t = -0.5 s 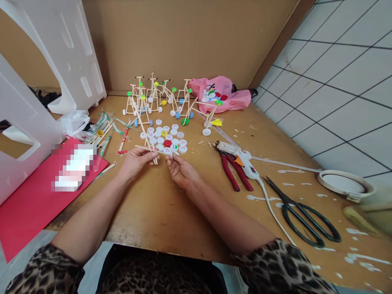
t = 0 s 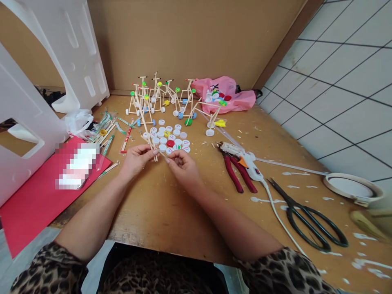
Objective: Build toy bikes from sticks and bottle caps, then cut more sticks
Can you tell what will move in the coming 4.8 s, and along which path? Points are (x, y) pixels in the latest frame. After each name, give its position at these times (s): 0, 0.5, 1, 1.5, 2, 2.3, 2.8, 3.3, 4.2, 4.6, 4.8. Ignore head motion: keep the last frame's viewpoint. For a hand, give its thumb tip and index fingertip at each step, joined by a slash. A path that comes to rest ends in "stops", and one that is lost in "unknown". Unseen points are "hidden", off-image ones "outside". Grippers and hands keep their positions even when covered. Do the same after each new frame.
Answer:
pair of long wooden sticks: (148, 136) (157, 138) (168, 147) (168, 149) (168, 150) (163, 148) (163, 145) (160, 149) (164, 145) (160, 144) (159, 144)
left hand: (162, 149)/(159, 150) (167, 160)/(164, 159) (170, 171)/(168, 169) (170, 170)/(168, 170) (170, 174)/(167, 177) (169, 173)/(168, 174) (167, 170)/(165, 169) (163, 169)/(161, 176) (168, 167)/(164, 170) stops
right hand: (164, 159)/(168, 161) (166, 154)/(171, 157) (162, 158)/(169, 160) (163, 160)/(163, 157) (160, 162)/(169, 163) (161, 162)/(166, 162) (163, 160)/(166, 155) (158, 163)/(157, 164) (160, 161)/(160, 163) (160, 163)/(162, 160) (160, 163)/(163, 163)

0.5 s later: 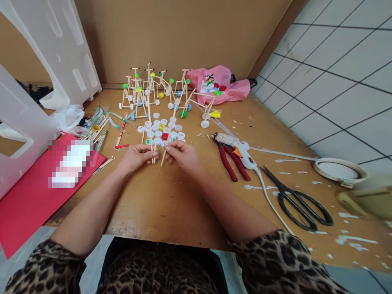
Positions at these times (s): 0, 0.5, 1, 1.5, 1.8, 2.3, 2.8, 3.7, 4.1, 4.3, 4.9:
pair of long wooden sticks: (151, 131) (163, 140) (163, 142) (163, 143) (158, 141) (158, 139) (155, 142) (159, 138) (155, 138) stops
left hand: (163, 153)/(159, 152) (166, 163)/(164, 162) (165, 163)/(164, 163) (165, 167)/(163, 170) (165, 165)/(164, 167) (163, 163)/(161, 162) (159, 163)/(157, 169) (163, 160)/(160, 164) stops
right hand: (162, 147)/(166, 149) (157, 151)/(165, 153) (158, 153)/(158, 150) (156, 155)/(164, 156) (157, 155)/(162, 155) (159, 153)/(161, 148) (153, 157)/(153, 157) (156, 154)/(155, 156) (156, 156)/(157, 153) (155, 157)/(159, 156) (157, 157)/(157, 158)

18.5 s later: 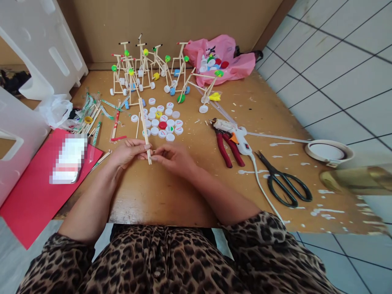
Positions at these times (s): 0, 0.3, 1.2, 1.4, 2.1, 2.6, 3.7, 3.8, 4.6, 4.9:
pair of long wooden sticks: (145, 131) (158, 143) (164, 142) (157, 134) (157, 138) (156, 137) (143, 126) (143, 125) (142, 120) (158, 125)
red-handled pliers: (224, 144) (224, 144) (224, 144) (224, 144) (224, 141) (225, 141) (172, 140) (176, 145) (175, 149) (194, 130)
left hand: (156, 147)/(152, 149) (164, 160)/(160, 162) (162, 156)/(158, 156) (157, 149)/(153, 149) (157, 151)/(154, 150) (156, 151)/(154, 150) (146, 139)/(144, 140) (146, 139)/(143, 139) (144, 138)/(142, 138) (155, 146)/(152, 146)
right hand: (149, 156)/(155, 157) (154, 146)/(157, 149) (154, 140)/(160, 149) (190, 135)/(187, 136) (221, 153)/(228, 151) (229, 156)/(227, 155) (176, 158)/(162, 142) (180, 160)/(166, 142) (186, 167)/(170, 152) (181, 151)/(179, 136)

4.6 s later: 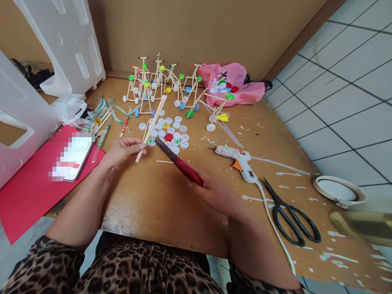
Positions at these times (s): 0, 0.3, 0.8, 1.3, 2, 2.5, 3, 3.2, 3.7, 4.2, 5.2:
pair of long wooden sticks: (151, 129) (165, 136) (169, 139) (162, 135) (176, 152) (178, 156) (193, 153) (188, 155) (188, 159) (191, 160) (190, 161)
red-handled pliers: (179, 163) (201, 147) (184, 154) (168, 174) (174, 182) stops
left hand: (150, 146)/(147, 146) (160, 156)/(156, 155) (162, 161)/(159, 159) (159, 154)/(155, 153) (166, 170)/(163, 169) (166, 169)/(165, 168) (158, 154)/(162, 154) (159, 157)/(162, 154) (159, 152)/(159, 154) (160, 153)/(158, 154) (159, 148)/(158, 153)
right hand: (187, 182)/(173, 164) (186, 165)/(184, 150) (177, 171)/(178, 147) (176, 186)/(166, 170) (161, 161)/(164, 165) (162, 159)/(167, 163) (184, 149)/(188, 155) (183, 151)/(185, 158) (180, 153)/(180, 158) stops

